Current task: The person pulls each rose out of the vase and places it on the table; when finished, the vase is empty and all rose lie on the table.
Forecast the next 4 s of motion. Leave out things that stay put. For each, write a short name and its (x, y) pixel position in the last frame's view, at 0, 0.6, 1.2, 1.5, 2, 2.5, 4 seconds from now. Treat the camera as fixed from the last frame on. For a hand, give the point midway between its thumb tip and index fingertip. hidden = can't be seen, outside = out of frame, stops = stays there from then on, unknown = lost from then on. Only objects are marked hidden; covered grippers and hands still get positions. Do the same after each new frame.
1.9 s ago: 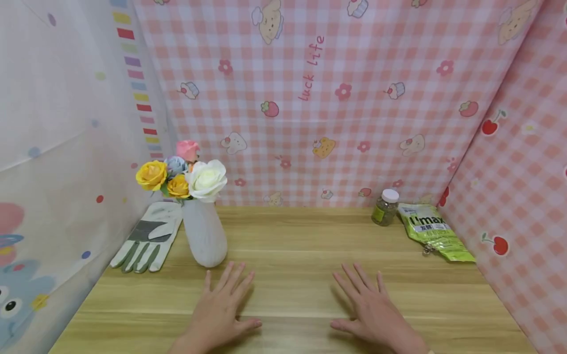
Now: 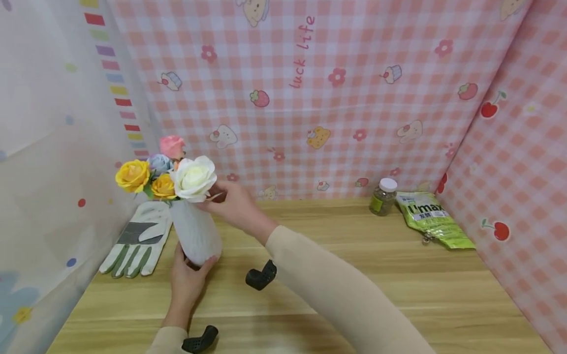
white rose: (195, 178) (193, 174) (182, 180) (184, 178) (196, 162) (188, 167) (307, 123)
right hand: (200, 199) (195, 187) (186, 192) (189, 191) (189, 175) (192, 183) (270, 135)

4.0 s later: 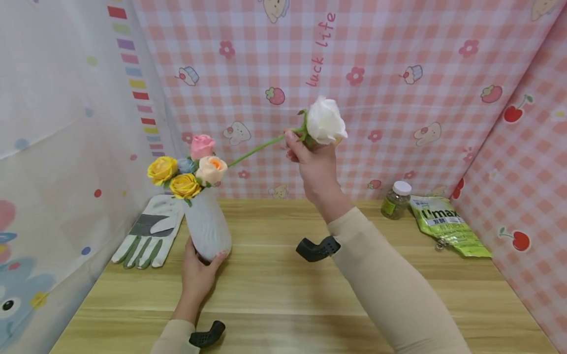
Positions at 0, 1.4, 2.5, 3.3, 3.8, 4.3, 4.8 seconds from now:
white rose: (324, 122) (435, 207) (410, 228) (405, 228) stops
right hand: (287, 133) (412, 225) (400, 251) stops

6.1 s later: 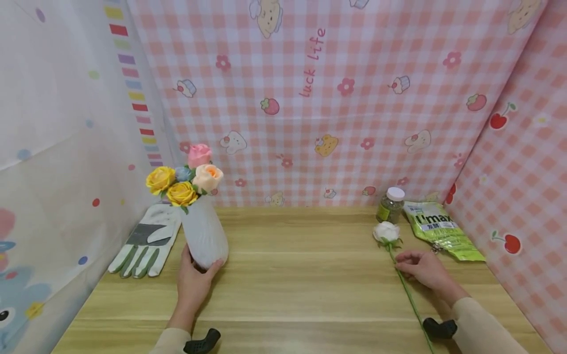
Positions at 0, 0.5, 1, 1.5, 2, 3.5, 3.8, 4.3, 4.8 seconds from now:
white rose: (387, 233) (398, 230) stops
peach rose: (208, 177) (208, 177) (208, 177) (208, 177) (208, 177) (201, 169) (210, 155) (219, 166) (230, 157)
right hand: (388, 258) (398, 253) (398, 255) (386, 228) (261, 213) (199, 182) (202, 171) (207, 177) (216, 169)

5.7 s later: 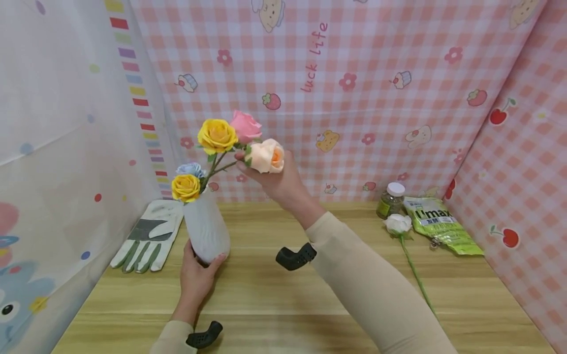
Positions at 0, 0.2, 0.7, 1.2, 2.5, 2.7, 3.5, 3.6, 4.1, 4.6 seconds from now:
peach rose: (266, 156) (261, 152) (277, 140) (391, 195) (404, 208) (391, 205) (365, 220) (364, 224) (367, 228) (367, 228)
right hand: (238, 159) (234, 163) (253, 153) (349, 188) (375, 220) (376, 221) (365, 237) (364, 239) (364, 243) (364, 244)

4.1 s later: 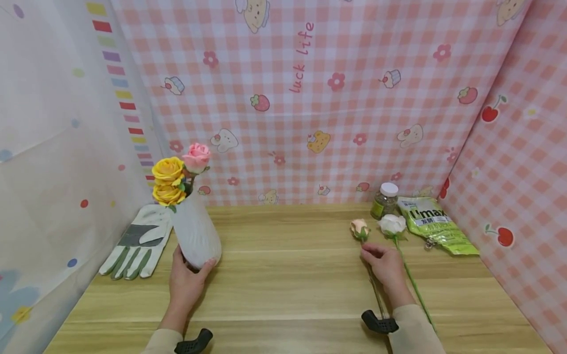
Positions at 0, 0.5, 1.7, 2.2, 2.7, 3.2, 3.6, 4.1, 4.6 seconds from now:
yellow rose: (168, 194) (168, 194) (168, 194) (168, 194) (168, 194) (168, 194) (168, 194) (172, 184) (182, 185)
right hand: (357, 244) (357, 245) (359, 243) (363, 228) (278, 217) (184, 207) (172, 198) (174, 185) (178, 189)

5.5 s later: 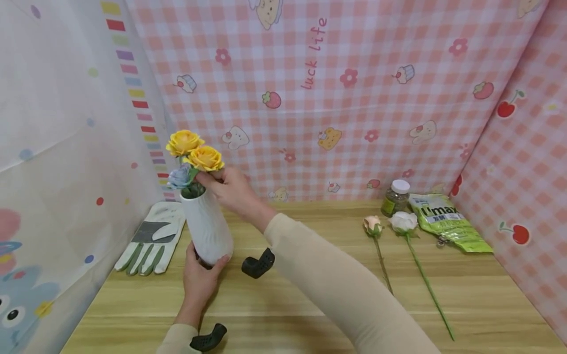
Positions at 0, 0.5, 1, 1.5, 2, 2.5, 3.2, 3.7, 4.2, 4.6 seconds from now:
yellow rose: (205, 158) (206, 165) (206, 157) (204, 163) (204, 163) (214, 159) (251, 142) (373, 152) (356, 192) (343, 204)
right hand: (198, 175) (204, 189) (202, 182) (204, 186) (204, 189) (208, 182) (232, 160) (335, 170) (351, 211) (341, 227)

